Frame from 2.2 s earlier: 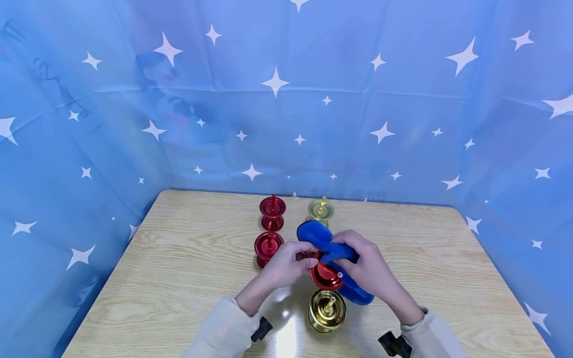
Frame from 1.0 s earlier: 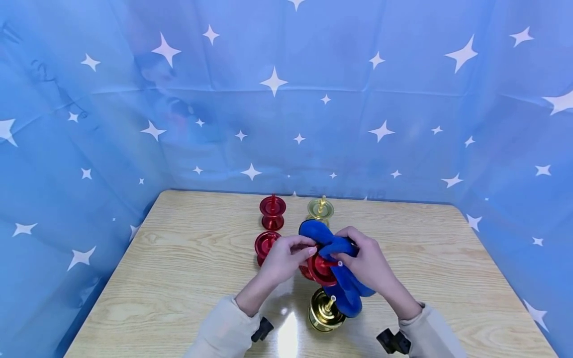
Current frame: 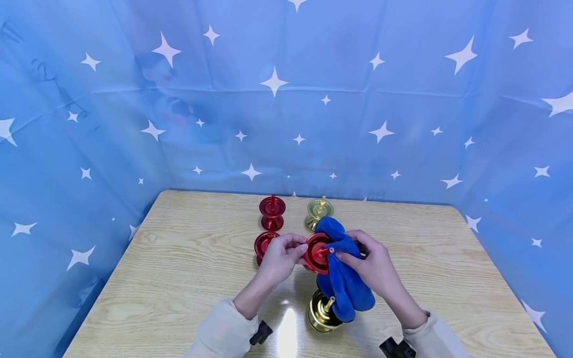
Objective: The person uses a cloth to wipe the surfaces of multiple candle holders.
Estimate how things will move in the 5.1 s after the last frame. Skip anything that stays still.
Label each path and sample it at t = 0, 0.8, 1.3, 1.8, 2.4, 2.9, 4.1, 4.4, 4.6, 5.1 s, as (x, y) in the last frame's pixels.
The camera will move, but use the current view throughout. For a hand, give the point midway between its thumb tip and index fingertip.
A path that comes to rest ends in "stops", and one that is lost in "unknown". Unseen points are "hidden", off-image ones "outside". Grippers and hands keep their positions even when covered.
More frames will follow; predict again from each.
blue cleaning cloth: (345, 272) (343, 263) (344, 271) (345, 269) (338, 262) (341, 262) (339, 264) stops
red metal candle holder: (317, 254) (325, 267) (318, 252) (318, 260) (310, 236) stops
left hand: (316, 245) (326, 253) (319, 247) (317, 244) (305, 223) (321, 233) stops
right hand: (345, 245) (340, 248) (344, 245) (343, 240) (343, 239) (349, 234) (341, 237) stops

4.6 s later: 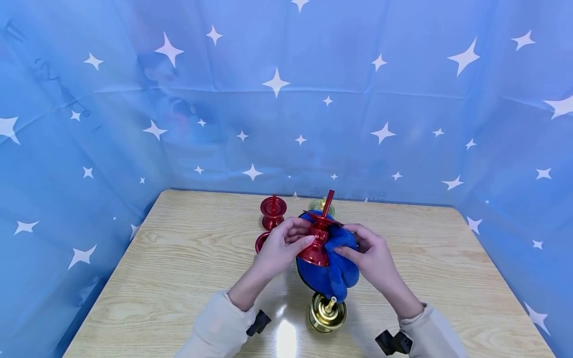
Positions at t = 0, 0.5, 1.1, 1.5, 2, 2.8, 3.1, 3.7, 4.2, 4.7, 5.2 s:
blue cleaning cloth: (335, 261) (336, 264) (334, 262) (332, 261) (332, 263) (333, 264) (334, 262) (337, 265) (366, 253) (369, 262) (372, 267)
red metal candle holder: (318, 236) (316, 236) (316, 239) (312, 238) (313, 240) (311, 242) (313, 245) (312, 250) (282, 280) (267, 302) (267, 305)
left hand: (321, 233) (322, 236) (325, 235) (321, 235) (323, 237) (321, 239) (318, 238) (312, 237) (284, 273) (270, 297) (267, 301)
right hand: (343, 239) (340, 241) (342, 241) (340, 244) (338, 245) (337, 248) (340, 248) (341, 253) (382, 237) (384, 242) (386, 247)

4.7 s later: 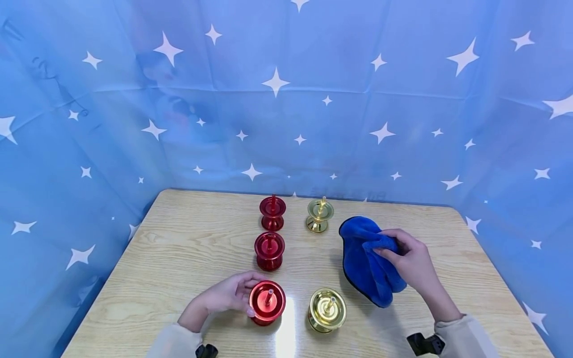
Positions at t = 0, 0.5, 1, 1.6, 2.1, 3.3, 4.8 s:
blue cleaning cloth: (369, 262) (371, 267) (371, 273) (371, 276) (371, 272) (328, 252) (328, 259)
red metal candle holder: (269, 251) (269, 251) (269, 251) (270, 252) (268, 249) (300, 249) (309, 254)
left hand: (269, 298) (267, 301) (259, 263) (272, 246) (272, 243) (312, 247) (322, 251)
right hand: (384, 242) (385, 247) (385, 252) (384, 257) (384, 253) (332, 244) (328, 254)

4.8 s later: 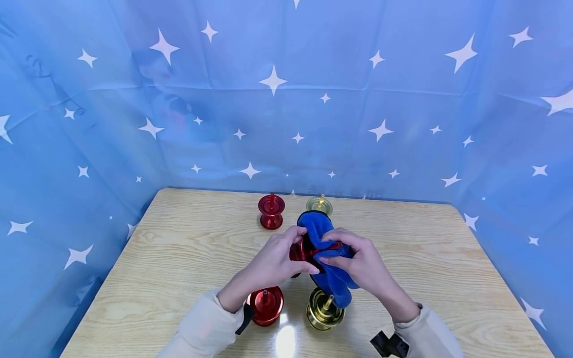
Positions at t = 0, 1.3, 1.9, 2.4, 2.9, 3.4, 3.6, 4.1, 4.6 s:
blue cleaning cloth: (327, 258) (353, 247) (336, 260) (335, 267) (336, 268) (345, 261) (345, 259) (325, 258) (333, 257)
red metal candle holder: (305, 253) (304, 244) (307, 247) (308, 251) (306, 252) (305, 247) (303, 239) (301, 239) (309, 260)
left hand: (320, 249) (315, 241) (320, 242) (323, 247) (321, 246) (316, 244) (314, 235) (312, 235) (320, 249)
right hand: (326, 252) (363, 222) (332, 242) (327, 253) (329, 253) (351, 239) (352, 232) (329, 250) (334, 246)

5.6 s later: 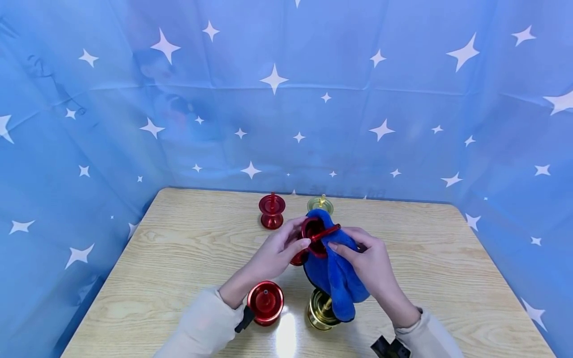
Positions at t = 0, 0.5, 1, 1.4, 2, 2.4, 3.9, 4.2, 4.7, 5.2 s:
blue cleaning cloth: (336, 267) (334, 262) (331, 257) (335, 269) (334, 266) (339, 266) (341, 266) (341, 260) (335, 263) (335, 260)
red metal candle holder: (310, 240) (306, 244) (309, 258) (305, 249) (307, 243) (311, 238) (308, 253) (297, 238) (302, 235) (310, 230)
left hand: (317, 230) (321, 239) (320, 249) (316, 242) (317, 235) (319, 228) (317, 249) (304, 227) (302, 218) (318, 234)

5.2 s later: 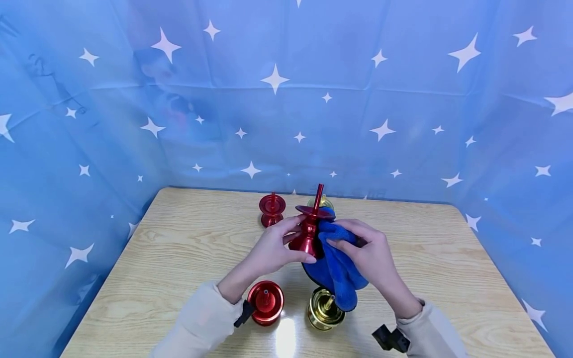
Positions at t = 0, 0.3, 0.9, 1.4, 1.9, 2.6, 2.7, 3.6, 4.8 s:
blue cleaning cloth: (336, 261) (336, 254) (337, 258) (338, 257) (338, 259) (338, 259) (338, 258) (366, 252) (368, 266)
red metal candle holder: (311, 231) (312, 227) (311, 229) (313, 231) (312, 232) (312, 235) (310, 237) (271, 241) (269, 248)
left hand: (319, 235) (319, 230) (324, 235) (320, 237) (316, 238) (314, 237) (314, 230) (275, 235) (262, 223)
right hand: (336, 233) (339, 230) (335, 235) (338, 235) (339, 236) (338, 240) (338, 241) (375, 230) (379, 245)

